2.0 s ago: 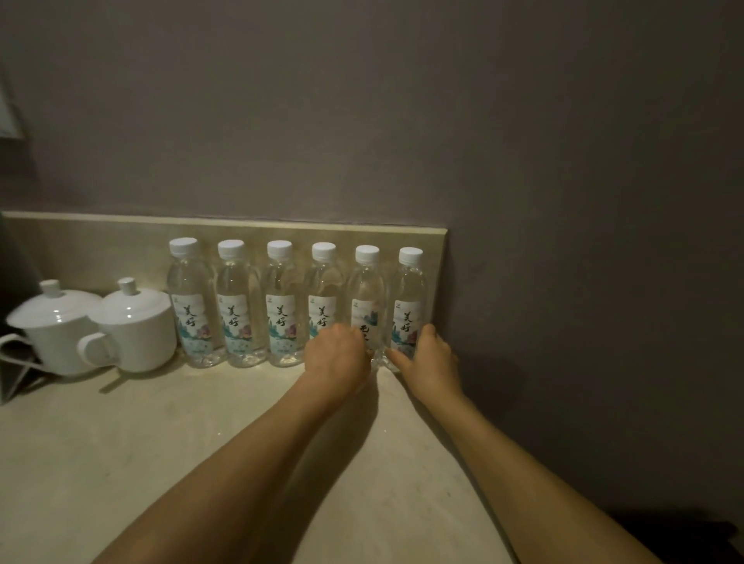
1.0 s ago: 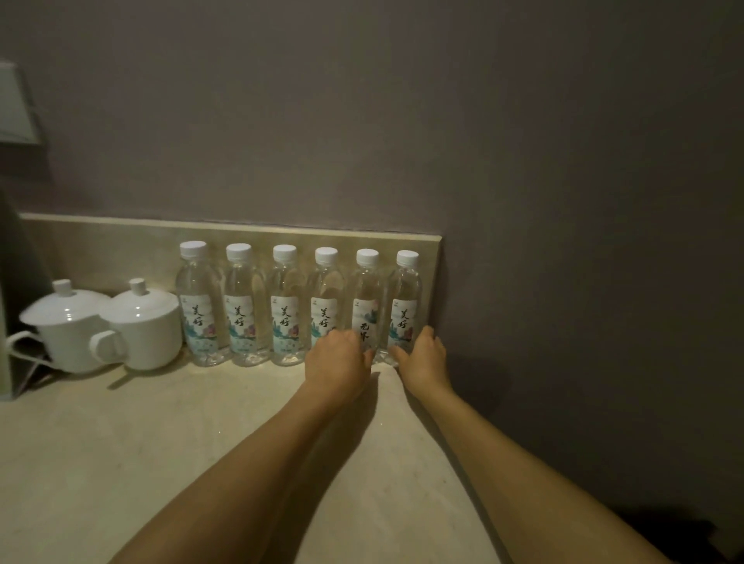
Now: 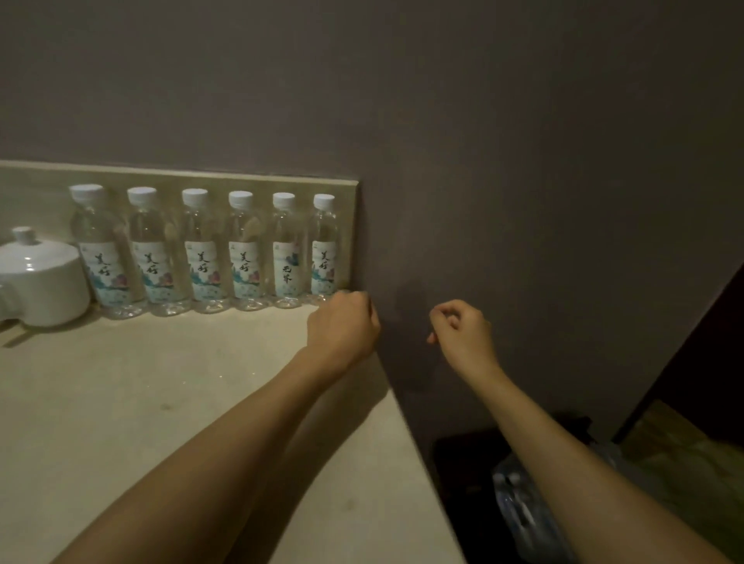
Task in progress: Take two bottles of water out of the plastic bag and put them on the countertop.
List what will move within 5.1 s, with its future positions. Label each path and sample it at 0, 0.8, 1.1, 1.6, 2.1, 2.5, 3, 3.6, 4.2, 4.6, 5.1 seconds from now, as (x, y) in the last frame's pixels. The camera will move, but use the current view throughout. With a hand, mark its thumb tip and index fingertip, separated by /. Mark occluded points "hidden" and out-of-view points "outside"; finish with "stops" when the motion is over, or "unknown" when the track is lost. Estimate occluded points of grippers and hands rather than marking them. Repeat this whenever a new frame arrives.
clear water bottle with white cap: hidden hidden hidden hidden hidden hidden hidden (576, 516) (632, 505) (647, 487) (667, 413)
clear water bottle with white cap: hidden hidden hidden hidden hidden hidden hidden (608, 501) (638, 470) (656, 466) (669, 412)
left hand: (371, 298)/(365, 311) (655, 443)/(636, 449) (637, 447)/(628, 460) (599, 476)/(597, 492) (585, 514)/(584, 528) (582, 537)/(572, 540) (591, 542)/(570, 546) (589, 521)/(583, 534) (631, 489)/(640, 502) (644, 466)/(651, 487) (683, 430)/(674, 443)
right hand: (434, 310)/(431, 314) (716, 456)/(708, 446) (669, 457)/(666, 455) (613, 484)/(619, 490) (586, 505)/(582, 509) (575, 519)/(575, 523) (574, 511)/(583, 527) (594, 493)/(599, 498) (626, 451)/(637, 466) (646, 447)/(651, 463) (688, 418)/(647, 420)

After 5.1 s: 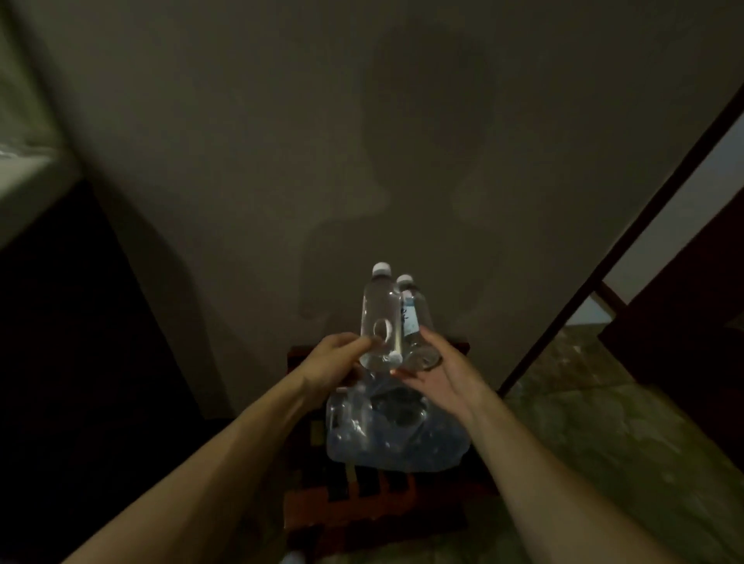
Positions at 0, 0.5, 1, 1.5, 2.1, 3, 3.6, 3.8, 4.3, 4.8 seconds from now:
clear water bottle with white cap: (380, 320) (270, 154) (41, 120) outside outside outside outside outside stops
clear water bottle with white cap: (414, 323) (315, 142) (65, 115) outside outside outside outside outside stops
left hand: (381, 338)/(382, 353) (245, 201)/(242, 168) outside outside outside outside outside outside stops
right hand: (414, 329)/(403, 333) (276, 185)/(287, 174) outside outside outside outside outside outside outside outside

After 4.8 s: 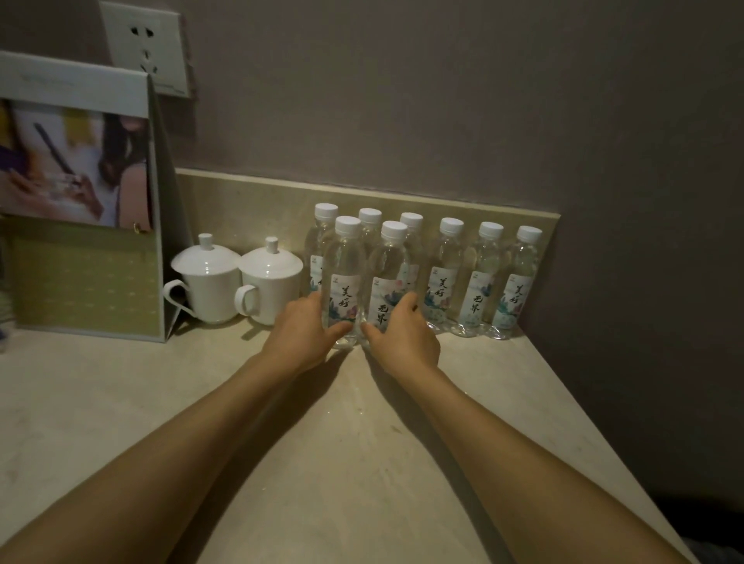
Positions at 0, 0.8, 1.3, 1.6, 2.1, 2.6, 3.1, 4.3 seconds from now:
clear water bottle with white cap: (343, 283) (337, 276) (320, 274) (320, 274) hidden hidden hidden hidden
clear water bottle with white cap: (387, 286) (383, 283) (364, 279) (364, 279) hidden hidden hidden hidden
left hand: (351, 322)/(335, 299) (354, 316)/(333, 306) (652, 333)/(638, 355) outside outside outside outside outside
right hand: (366, 319)/(404, 297) (379, 325)/(414, 304) (683, 342)/(678, 333) outside outside outside outside outside

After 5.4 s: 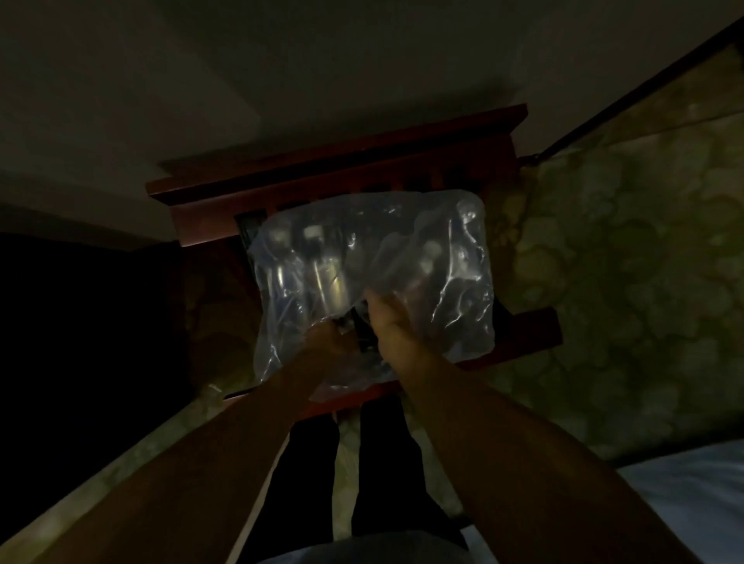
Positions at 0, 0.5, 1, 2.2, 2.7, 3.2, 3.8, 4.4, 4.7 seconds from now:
clear water bottle with white cap: hidden hidden (343, 297) (356, 307) hidden hidden hidden hidden hidden
clear water bottle with white cap: hidden (371, 339) (404, 330) (553, 306) hidden hidden hidden hidden hidden

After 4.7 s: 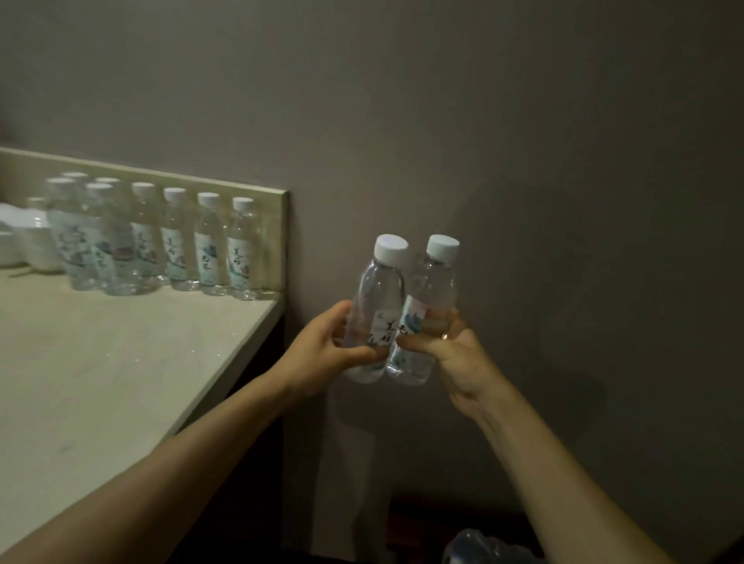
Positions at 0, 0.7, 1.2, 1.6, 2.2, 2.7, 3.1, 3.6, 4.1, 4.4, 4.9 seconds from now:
clear water bottle with white cap: (377, 309) (212, 309) (109, 290) (107, 287) (102, 283) (100, 261) (119, 257) (135, 252) (151, 249) stops
clear water bottle with white cap: (425, 310) (267, 302) (159, 291) (146, 287) (155, 290) (148, 271) (153, 263) (166, 258) (181, 252) stops
left hand: (386, 353)/(379, 316) (229, 350)/(224, 308) (114, 323)/(111, 286) (105, 320)/(110, 282) (101, 317)/(111, 283) (107, 293)/(97, 267) (115, 283)/(119, 270) (134, 276)/(122, 280) (151, 274)/(135, 283) stops
right hand: (395, 347)/(408, 310) (245, 338)/(265, 293) (140, 321)/(165, 283) (105, 313)/(166, 278) (130, 329)/(170, 302) (119, 301)/(168, 284) (130, 291)/(171, 281) (143, 282)/(183, 277) (160, 274)/(199, 270) (164, 274)/(204, 268) (163, 271)/(205, 266)

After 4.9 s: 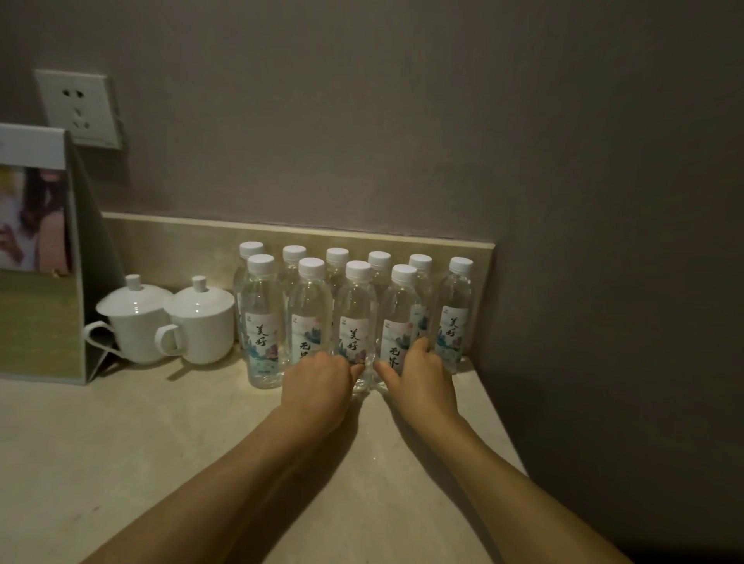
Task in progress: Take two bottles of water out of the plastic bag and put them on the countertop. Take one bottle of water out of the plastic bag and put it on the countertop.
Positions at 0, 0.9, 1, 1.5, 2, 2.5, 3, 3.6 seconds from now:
left hand: (366, 361)/(339, 374) (360, 366)/(342, 385) (355, 364)/(343, 378) (352, 358)/(342, 366) (355, 361)/(344, 370) (408, 397)/(397, 405) outside outside
right hand: (377, 358)/(413, 343) (375, 360)/(412, 347) (376, 361)/(412, 347) (382, 362)/(411, 350) (382, 362)/(410, 354) (456, 383)/(468, 376) outside outside

